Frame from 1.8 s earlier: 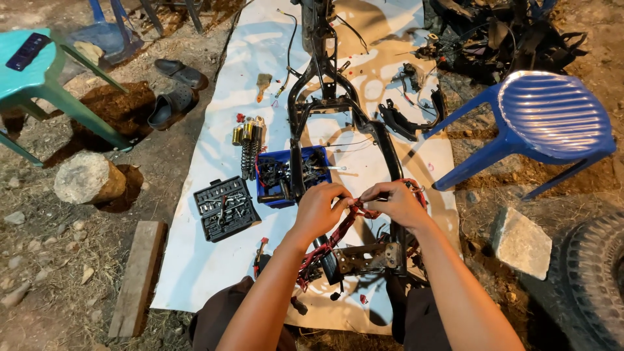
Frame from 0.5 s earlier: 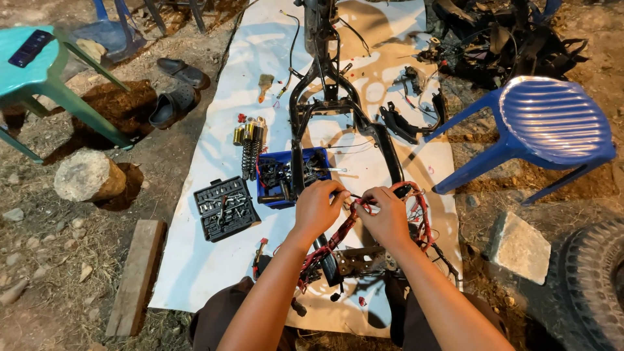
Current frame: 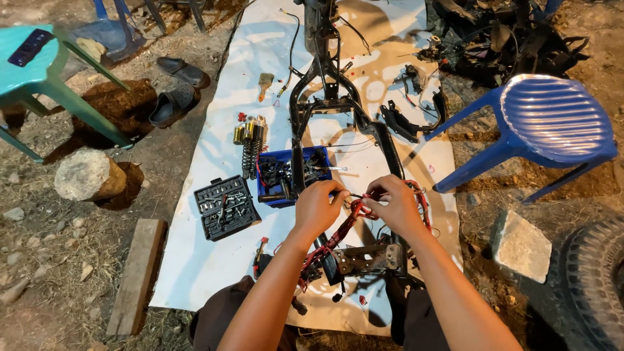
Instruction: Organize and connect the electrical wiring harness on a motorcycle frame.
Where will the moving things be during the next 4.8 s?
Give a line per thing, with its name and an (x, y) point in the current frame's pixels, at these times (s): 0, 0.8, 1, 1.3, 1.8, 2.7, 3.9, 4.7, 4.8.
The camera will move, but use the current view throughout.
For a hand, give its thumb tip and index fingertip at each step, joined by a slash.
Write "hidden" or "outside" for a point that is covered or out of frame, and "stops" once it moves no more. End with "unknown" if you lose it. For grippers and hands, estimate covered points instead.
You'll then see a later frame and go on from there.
right hand: (365, 202)/(370, 193) (368, 195)/(369, 188) (367, 200)/(366, 189) (372, 199)/(367, 191) (367, 194)/(372, 184) (365, 210)/(361, 193) (363, 200)/(366, 194) (362, 193)/(360, 184) (365, 197)/(359, 186)

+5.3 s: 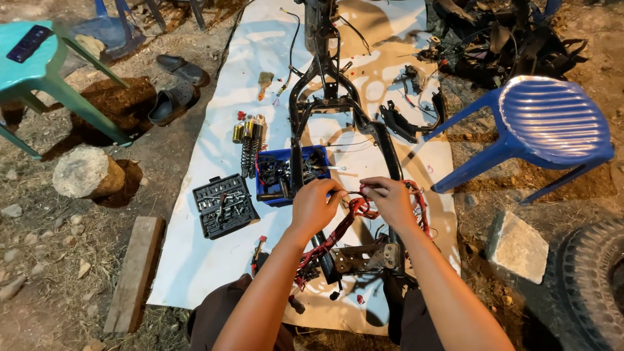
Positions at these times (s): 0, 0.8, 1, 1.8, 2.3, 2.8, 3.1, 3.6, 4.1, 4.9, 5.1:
right hand: (363, 190)/(362, 182) (356, 211)/(356, 197) (355, 208)/(361, 199) (359, 208)/(366, 198) (366, 198)/(367, 188) (369, 203)/(366, 196) (368, 198)/(372, 181) (367, 191)/(365, 185) (369, 203)/(360, 191) (369, 213)/(359, 201) (360, 217)/(357, 190)

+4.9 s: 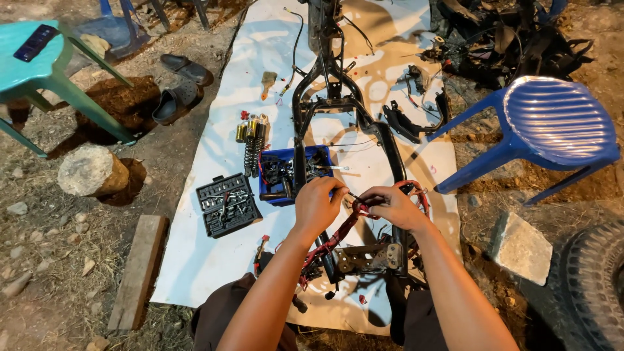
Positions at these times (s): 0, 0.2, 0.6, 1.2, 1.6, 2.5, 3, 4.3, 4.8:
left hand: (348, 189)/(342, 191) (347, 189)/(341, 191) (345, 187)/(340, 190) (344, 187)/(338, 189) (343, 187)/(337, 189) (344, 197)/(338, 194) (346, 197)/(319, 161) (359, 206)/(355, 199) (358, 210)/(351, 207)
right hand: (370, 212)/(360, 200) (362, 217)/(358, 189) (368, 202)/(369, 195) (372, 199)/(371, 192) (373, 204)/(375, 192) (373, 194)/(373, 186) (367, 197)/(365, 190) (370, 202)/(365, 189) (365, 200)/(362, 189)

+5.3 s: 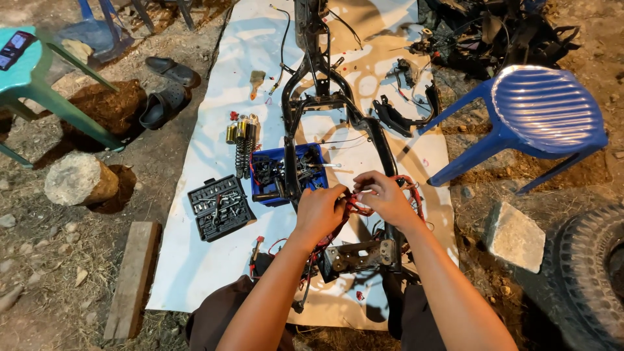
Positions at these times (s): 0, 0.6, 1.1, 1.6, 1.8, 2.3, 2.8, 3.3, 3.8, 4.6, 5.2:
left hand: (344, 202)/(346, 195) (342, 199)/(343, 187) (350, 208)/(356, 195) (344, 201)/(348, 190) (341, 198)/(345, 186) (339, 197)/(342, 185) (354, 206)/(358, 198) stops
right hand: (358, 197)/(356, 181) (351, 202)/(349, 196) (358, 202)/(353, 197) (355, 194)/(349, 196) (350, 207)/(346, 204) (350, 206)/(351, 196) (369, 198)/(368, 193) (359, 197)/(360, 189) (363, 194)/(356, 189) (361, 199)/(354, 191) (360, 203)/(353, 193)

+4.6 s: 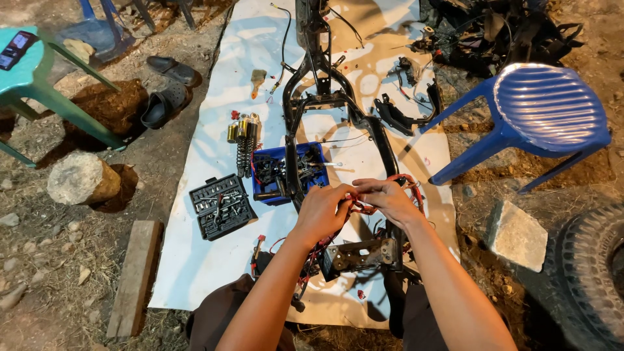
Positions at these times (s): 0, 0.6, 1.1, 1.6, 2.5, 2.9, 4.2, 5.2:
right hand: (362, 197)/(356, 190) (361, 201)/(354, 191) (355, 201)/(351, 197) (354, 211)/(352, 203) (366, 193)/(363, 187) (367, 192)/(360, 188) (360, 199)/(355, 188) (366, 197)/(358, 196)

